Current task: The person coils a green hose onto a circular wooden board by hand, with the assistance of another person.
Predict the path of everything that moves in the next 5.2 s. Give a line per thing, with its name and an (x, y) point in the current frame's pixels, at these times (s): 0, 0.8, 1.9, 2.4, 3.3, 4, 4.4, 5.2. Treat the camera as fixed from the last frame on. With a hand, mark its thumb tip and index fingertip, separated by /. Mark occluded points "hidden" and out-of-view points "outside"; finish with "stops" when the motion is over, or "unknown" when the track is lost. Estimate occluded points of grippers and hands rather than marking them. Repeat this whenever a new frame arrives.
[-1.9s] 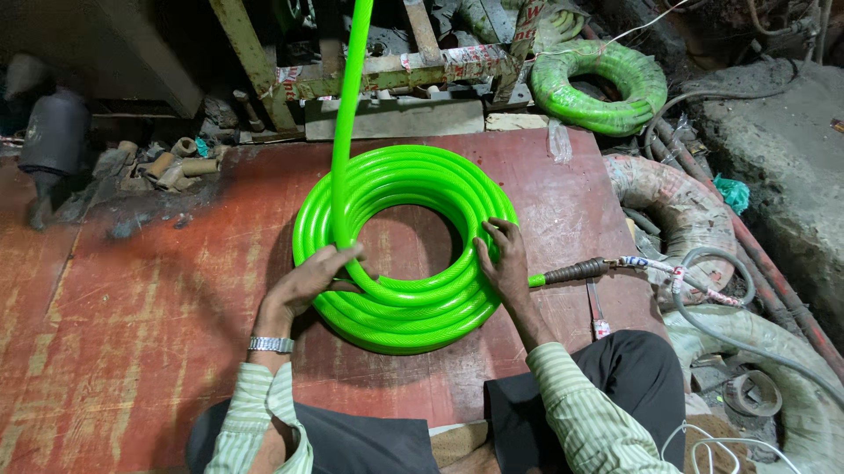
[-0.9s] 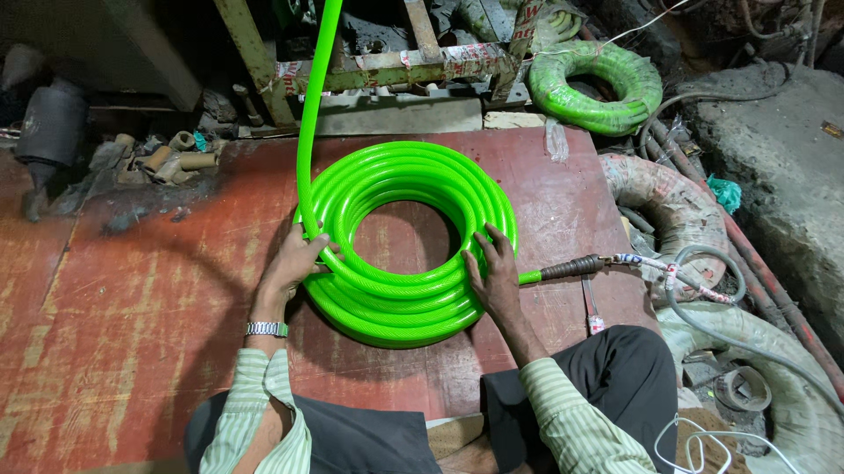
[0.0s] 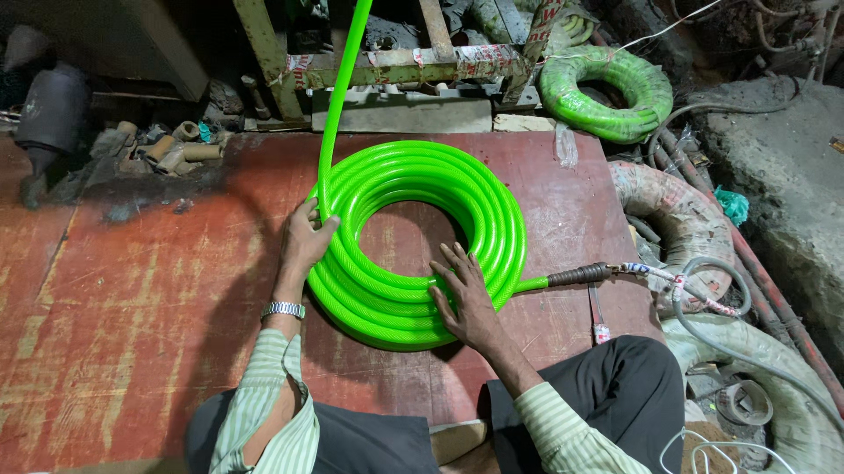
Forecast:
left hand: (338, 218)/(316, 201) (339, 219)/(334, 185) (340, 218)/(335, 199) (339, 217)/(335, 200) (337, 215)/(342, 201) (335, 205)/(345, 189) (367, 185)/(376, 168) (337, 205)/(346, 190)
right hand: (431, 288)/(428, 264) (427, 71)/(413, 74) (515, 35)/(528, 12) (513, 79)/(519, 56) (513, 135)/(521, 114) (508, 176)/(519, 156) (501, 194)/(515, 175) (500, 226)/(513, 207)

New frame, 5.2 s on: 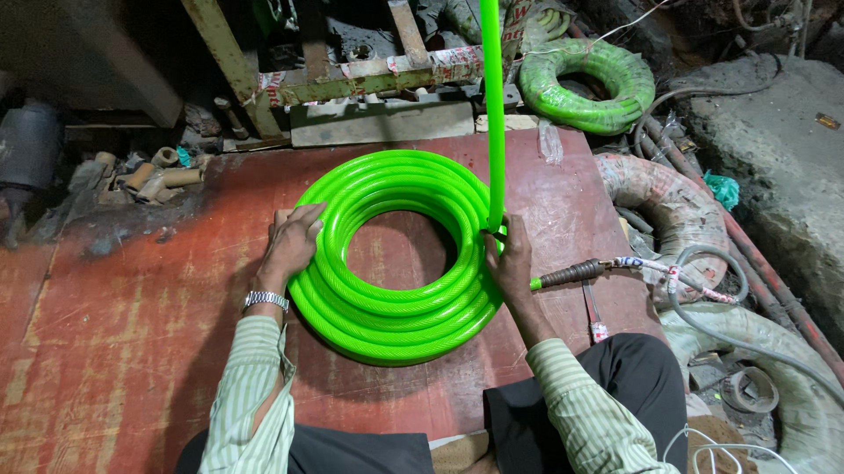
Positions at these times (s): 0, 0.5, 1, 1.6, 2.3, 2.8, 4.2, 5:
left hand: (320, 223)/(327, 207) (342, 208)/(342, 195) (434, 40)/(423, 32) (382, 108)/(375, 96) (373, 177)/(372, 164) (355, 213)/(358, 187) (361, 279)/(360, 259) (335, 254)/(345, 272)
right hand: (486, 231)/(498, 212) (489, 245)/(503, 222) (493, 254)/(487, 229) (492, 253)/(484, 228) (477, 221)/(494, 211) (492, 210)/(500, 194) (489, 236)/(494, 217) (478, 257)/(491, 232)

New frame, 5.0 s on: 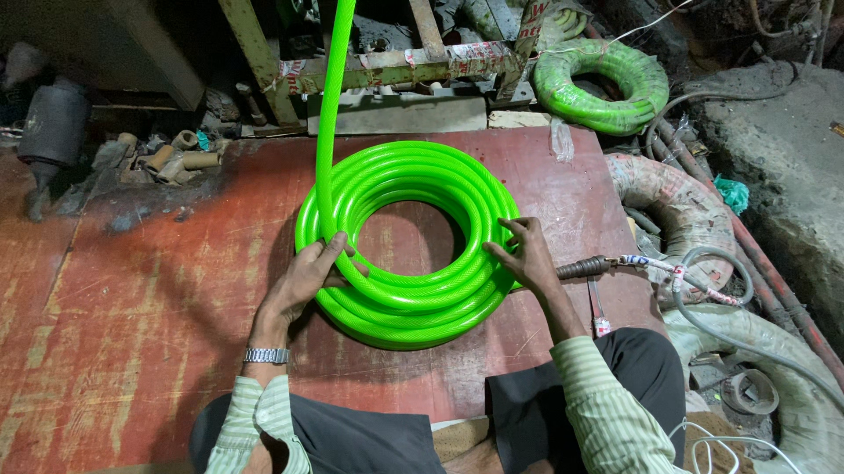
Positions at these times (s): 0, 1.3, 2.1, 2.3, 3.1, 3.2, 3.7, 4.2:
bright green hose: (409, 172) (405, 175) (401, 174) (403, 174) (388, 170) (393, 169) stops
left hand: (348, 233)/(357, 252) (319, 238)/(303, 224) (324, 243)/(305, 215) (323, 235)/(304, 208) (318, 233)/(316, 208) (318, 232)/(317, 207) (317, 232)/(319, 210) (319, 231)/(321, 213)
right hand: (485, 245)/(499, 222) (415, 314)/(416, 302) (385, 310)/(390, 300) (352, 246)/(349, 232) (457, 19)/(456, 29) outside outside (498, 36)/(505, 27)

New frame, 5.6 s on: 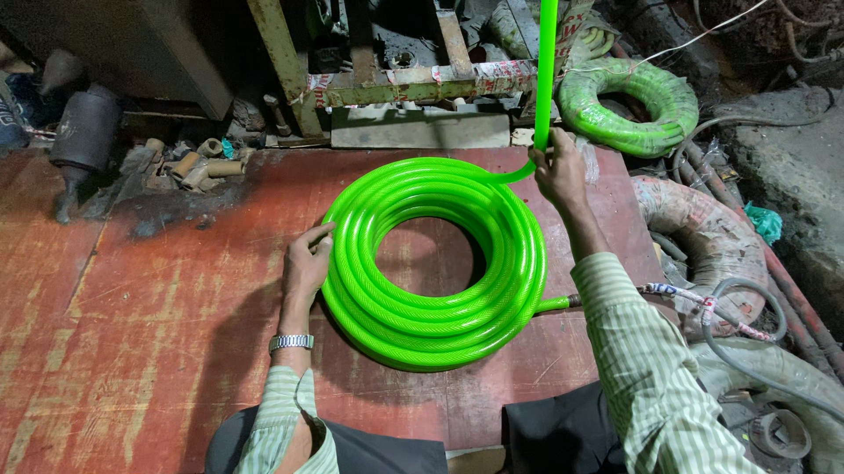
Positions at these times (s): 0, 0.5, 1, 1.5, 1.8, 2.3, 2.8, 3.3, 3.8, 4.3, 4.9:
bright green hose: (433, 187) (433, 188) (433, 188) (434, 188) (434, 188) (438, 188) (443, 187) (455, 188) (448, 190) stops
left hand: (329, 241)/(333, 224) (343, 248)/(342, 229) (333, 245)/(334, 229) (345, 253)/(344, 231) (345, 252)/(342, 231) (348, 247)/(348, 229) (482, 88)/(458, 76) (485, 62)/(483, 59) (442, 113)/(441, 107) (445, 158)/(443, 146) (448, 205)/(447, 191)
right hand: (534, 149)/(539, 136) (532, 176)/(538, 165) (530, 201)/(537, 190) (528, 220)/(539, 210) (528, 231)/(536, 219) (530, 236)/(534, 221) (535, 244)/(531, 222) (542, 251)/(532, 226) (549, 242)/(532, 224) (527, 236)/(537, 223) (532, 243)/(539, 227)

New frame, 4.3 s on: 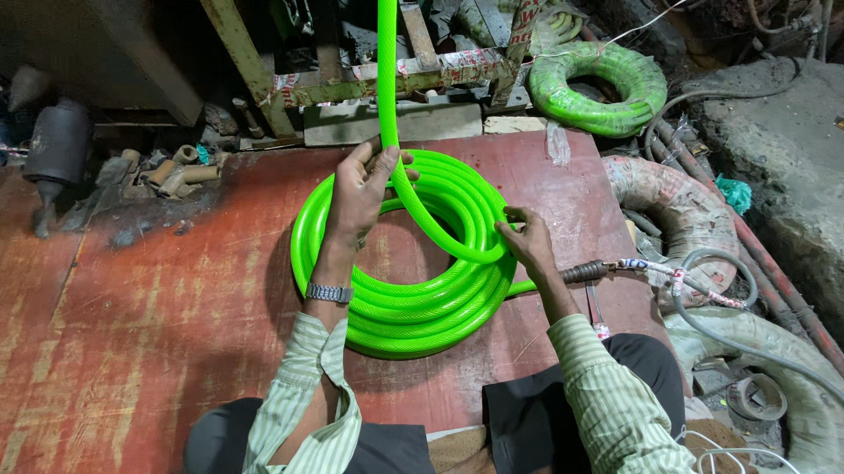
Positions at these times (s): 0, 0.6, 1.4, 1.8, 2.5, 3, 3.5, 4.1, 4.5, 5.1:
left hand: (394, 148)/(395, 137) (401, 194)/(403, 181) (394, 243)/(402, 228) (392, 260)/(397, 233) (375, 253)/(391, 261) (343, 275)/(322, 223) (316, 256)/(328, 248) (313, 263)/(318, 256) (304, 256)/(302, 246) (296, 253)/(293, 255)
right hand: (495, 222)/(505, 209) (501, 229)/(507, 213) (496, 247)/(512, 225) (495, 258)/(511, 232) (491, 268)/(515, 239) (488, 274)/(513, 242) (480, 284)/(511, 245) (475, 287)/(509, 245) (432, 322)/(432, 304) (406, 337)/(405, 330)

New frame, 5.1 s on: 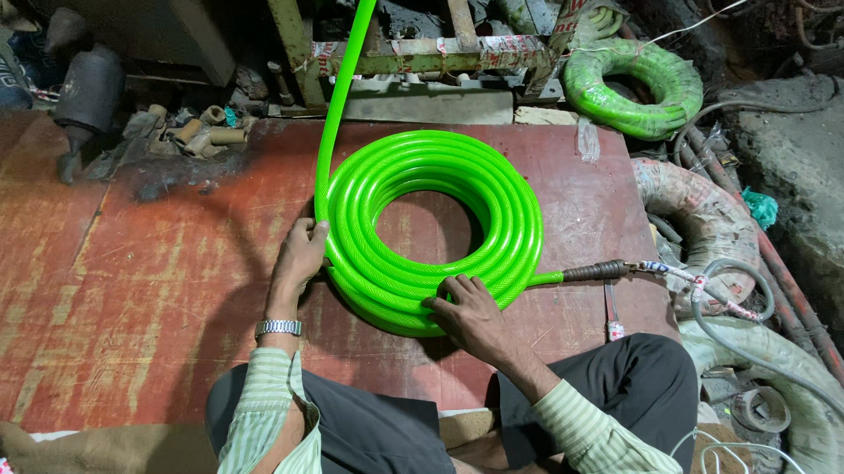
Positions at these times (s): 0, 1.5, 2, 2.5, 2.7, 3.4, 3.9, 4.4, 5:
left hand: (323, 221)/(319, 223) (332, 209)/(336, 191) (327, 210)/(334, 190) (328, 211)/(335, 192) (329, 211)/(336, 193) (330, 210)/(336, 191) (329, 209)/(335, 192) (331, 207)/(337, 190) (344, 174)/(354, 164)
right hand: (429, 313)/(430, 307) (370, 104)/(368, 117) unknown

